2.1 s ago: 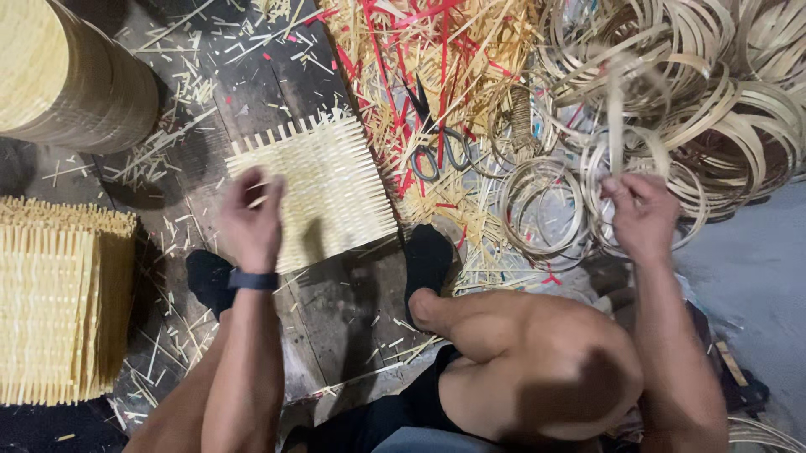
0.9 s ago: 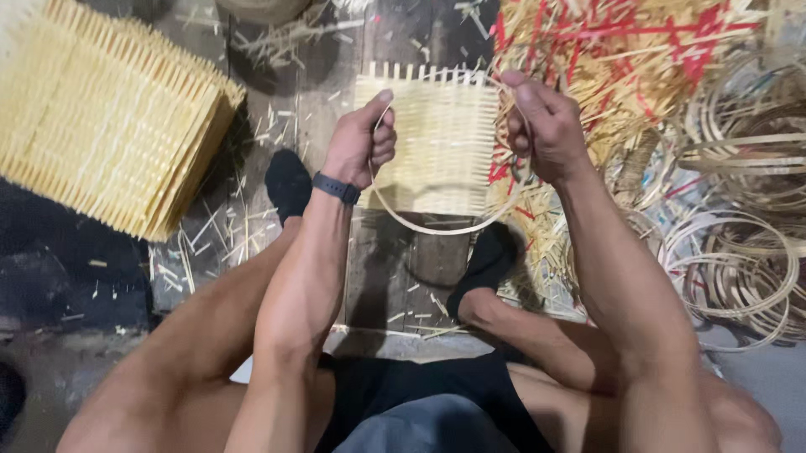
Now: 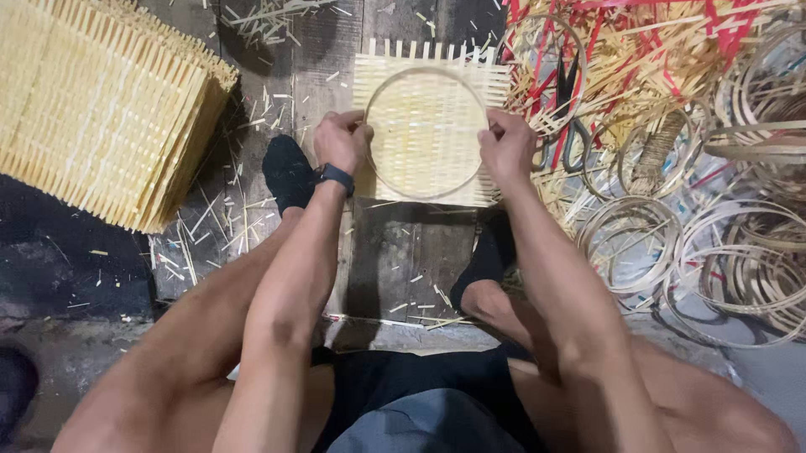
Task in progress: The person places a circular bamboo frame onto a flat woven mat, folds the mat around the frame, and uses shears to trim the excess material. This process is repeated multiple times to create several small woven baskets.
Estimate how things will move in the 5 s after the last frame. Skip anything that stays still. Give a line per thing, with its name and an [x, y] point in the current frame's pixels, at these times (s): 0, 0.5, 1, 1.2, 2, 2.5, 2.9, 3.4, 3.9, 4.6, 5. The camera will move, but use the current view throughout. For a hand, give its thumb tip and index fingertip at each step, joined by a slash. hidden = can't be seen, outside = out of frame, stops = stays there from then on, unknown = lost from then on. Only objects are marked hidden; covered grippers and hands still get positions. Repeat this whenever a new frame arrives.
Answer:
woven bamboo mat: [428, 126] [428, 126] [428, 126] [428, 126] [446, 123] [436, 129] [435, 133] [427, 144] [439, 144] [439, 148] [432, 143]
bamboo hoop: [426, 132] [422, 133] [425, 142] [425, 140] [440, 130] [438, 129] [435, 134] [427, 144] [439, 144] [439, 151] [432, 143]
left hand: [366, 126]/[361, 111] [364, 128]/[358, 120] [365, 135]/[359, 128] [365, 133]/[359, 128] [440, 67]/[438, 64] [444, 65]/[433, 72] [444, 67]/[428, 72] [379, 103]/[379, 115] [426, 105]/[410, 70] [422, 216]/[429, 202] [343, 161]/[343, 146]
right hand: [485, 131]/[490, 110] [480, 136]/[485, 129] [481, 144]/[485, 143] [482, 145]/[489, 138] [402, 196]/[411, 145] [461, 86]/[464, 79] [485, 61]/[472, 64] [389, 76]/[414, 78] [512, 143]/[530, 129] [507, 189]/[537, 134] [407, 159]/[458, 102]

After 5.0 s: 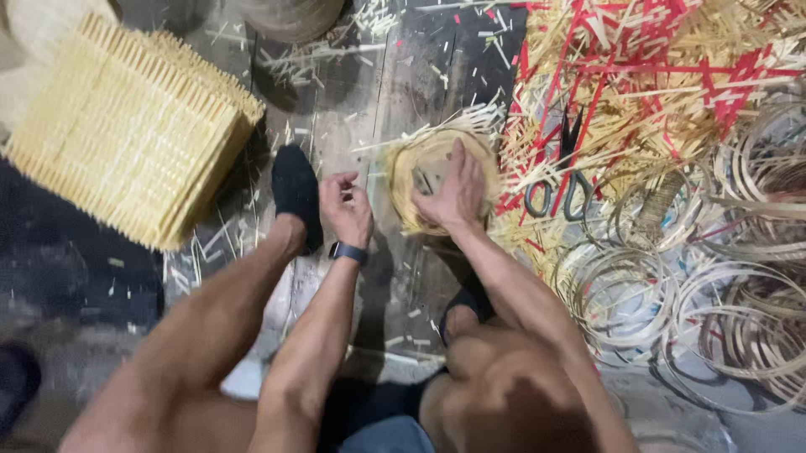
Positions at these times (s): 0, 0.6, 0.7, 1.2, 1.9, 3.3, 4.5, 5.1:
woven bamboo mat: [440, 179] [455, 178] [454, 181] [456, 180] [458, 182] [451, 188] [454, 179] [449, 172]
bamboo hoop: [440, 179] [456, 178] [455, 181] [458, 179] [460, 181] [453, 186] [456, 177] [451, 171]
round wooden mold: [438, 176] [459, 176] [458, 179] [463, 181] [463, 183] [458, 185] [457, 180] [451, 172]
large metal shears: [563, 170] [563, 170] [562, 170] [549, 230] [514, 173] [522, 174] [519, 161] [521, 165]
left hand: [353, 190]/[354, 177] [478, 185]/[440, 153] [489, 190]/[453, 155] [466, 208]/[454, 147] [456, 209]/[472, 152] [457, 218]/[484, 177] [464, 221]/[485, 176] [476, 194]/[443, 143]
right hand: [415, 192]/[465, 143] [544, 193]/[565, 184] [545, 203]/[573, 193] [536, 241]/[549, 244] [519, 192]/[541, 186] [523, 182]/[537, 173] [524, 174]/[543, 158] [530, 179]/[541, 175]

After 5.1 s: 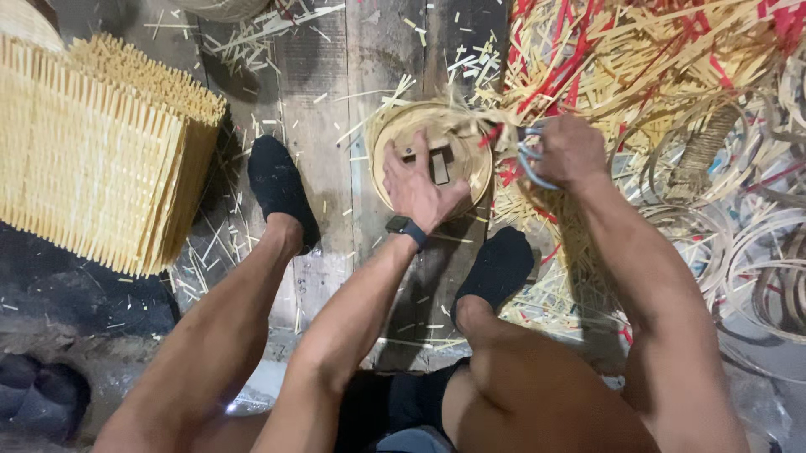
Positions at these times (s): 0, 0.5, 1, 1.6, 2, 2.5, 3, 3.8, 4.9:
woven bamboo mat: [432, 160] [436, 165] [437, 164] [434, 169] [435, 173] [444, 177] [448, 189] [447, 183] [443, 161]
bamboo hoop: [432, 160] [436, 165] [437, 164] [434, 169] [435, 173] [444, 177] [448, 189] [447, 183] [447, 165]
round wooden mold: [432, 161] [437, 166] [440, 164] [441, 171] [440, 177] [447, 174] [449, 190] [446, 188] [465, 167]
large metal shears: [519, 136] [517, 137] [500, 131] [514, 133] [511, 134] [607, 101] stops
left hand: [464, 183]/[418, 129] [457, 206]/[450, 137] [476, 178]/[430, 136] [463, 207]/[453, 148] [453, 215]/[462, 161] [439, 155]/[416, 117] [460, 136]/[454, 125] [397, 168]/[390, 164] [412, 195]/[404, 163]
right hand: [534, 148]/[548, 140] [523, 152]/[546, 135] [519, 143]/[536, 126] [532, 150]/[551, 131] [544, 151]/[545, 131] [551, 157]/[574, 135] [501, 182]/[504, 180] [497, 198]/[501, 202] [459, 193]/[504, 151]

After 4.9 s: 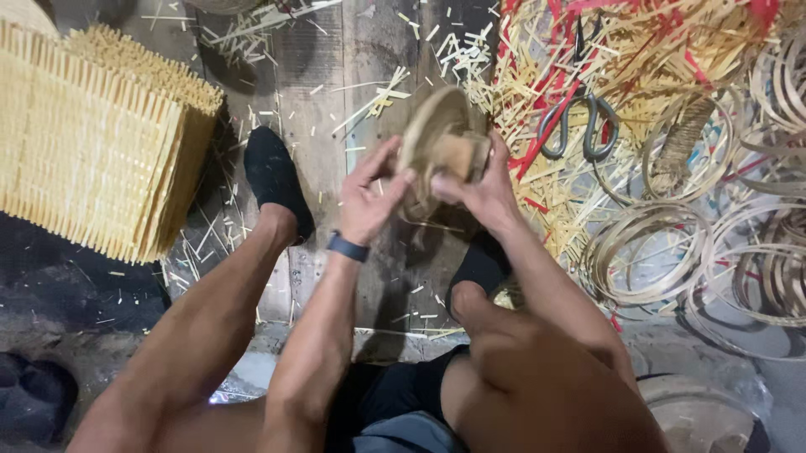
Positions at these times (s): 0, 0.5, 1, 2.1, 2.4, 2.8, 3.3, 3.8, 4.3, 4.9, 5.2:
woven bamboo mat: [431, 145] [447, 116] [391, 137] hidden hidden hidden hidden hidden hidden hidden hidden
bamboo hoop: [435, 148] [450, 121] [391, 137] hidden hidden hidden hidden hidden hidden hidden hidden
round wooden mold: [451, 152] [459, 138] [552, 168] [504, 149] [489, 145] [430, 128] [413, 141] [413, 141] [413, 141] hidden hidden
woven bamboo mat: hidden hidden hidden hidden hidden [74, 154] [74, 154] [85, 158] [51, 182] [430, 138] [434, 138]
left hand: [401, 177]/[393, 146] [410, 131]/[415, 114] [353, 106]/[347, 99] unknown
right hand: [446, 175]/[488, 137] [464, 147]/[448, 141] [571, 182]/[558, 153] [527, 163]/[517, 136] [522, 156]/[504, 133] [489, 128]/[464, 125] [495, 164]/[477, 173] [504, 170]/[487, 178] [511, 163]/[491, 172] [484, 152]/[489, 141] [499, 151]/[510, 139]

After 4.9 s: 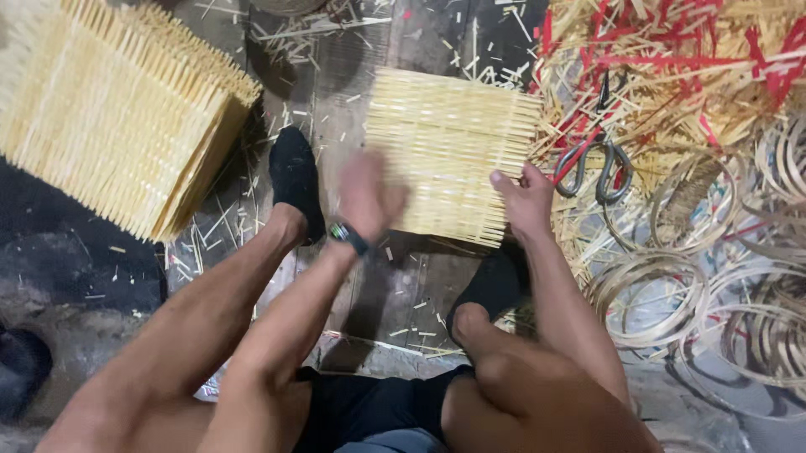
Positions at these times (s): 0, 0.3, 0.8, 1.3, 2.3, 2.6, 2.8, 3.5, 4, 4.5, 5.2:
woven bamboo mat: [447, 154] [450, 154] [442, 150] [442, 150] [442, 150] [442, 150] [442, 150] [442, 150] [442, 150] [454, 137] [444, 154]
bamboo hoop: hidden hidden [754, 200] [528, 189] [446, 145] [444, 153] [443, 152] [441, 155] [435, 158] [448, 145] [444, 155]
left hand: [403, 190]/[388, 171] [383, 161]/[374, 153] [360, 125]/[325, 106] [438, 69]/[475, 84] [364, 118]/[370, 123] [381, 146]/[375, 134] [380, 149]/[373, 138] [381, 155]/[374, 142] [380, 143]/[366, 131] [444, 87]/[443, 85] [442, 89]/[426, 89]
right hand: [494, 175]/[500, 166] [507, 177]/[519, 167] [722, 234]/[723, 230] [659, 279]/[642, 263] [520, 152]/[525, 144] [508, 156]/[512, 150] [508, 157]/[510, 154] [504, 159]/[506, 156] [465, 177]/[491, 138] [407, 206]/[415, 162] [464, 81]/[474, 97]

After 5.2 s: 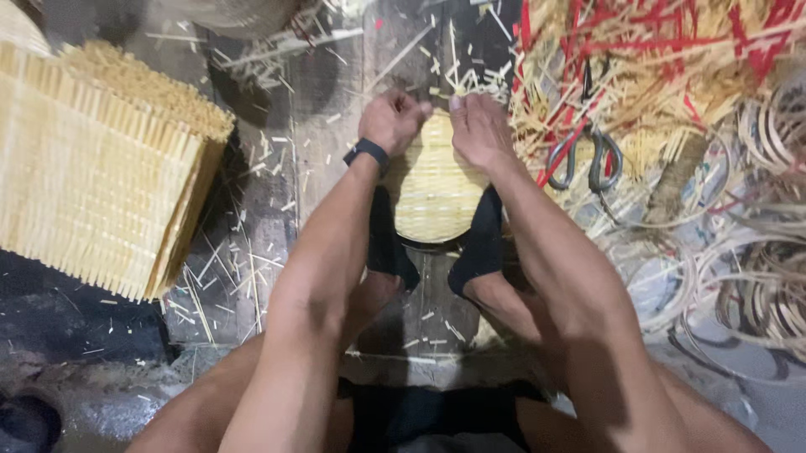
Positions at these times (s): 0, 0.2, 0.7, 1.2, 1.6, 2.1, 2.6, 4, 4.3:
large metal shears: [587, 132] [587, 132] [587, 132] [587, 132] [587, 132] [587, 132] [587, 132] [507, 164] [505, 163]
woven bamboo mat: [437, 172] [439, 177] [427, 179] [444, 170] [447, 189] [441, 184] [464, 188] [454, 187] [452, 187]
bamboo hoop: [437, 174] [439, 177] [427, 178] [444, 170] [447, 188] [441, 183] [463, 187] [454, 187] [451, 187]
left hand: [429, 105]/[411, 104] [401, 110]/[382, 92] [378, 135]/[380, 155] [411, 153]/[409, 144] [423, 246]/[436, 231] [356, 207]/[362, 192] [476, 200]/[432, 167] [480, 221]/[460, 159] [470, 228]/[466, 164]
right hand: [452, 95]/[464, 107] [419, 91]/[434, 118] [391, 113]/[425, 125] [607, 135]/[621, 114] [523, 215]/[547, 178] [416, 212]/[465, 147] [560, 172]/[591, 153] [524, 180]/[548, 169] [527, 178]/[546, 169]

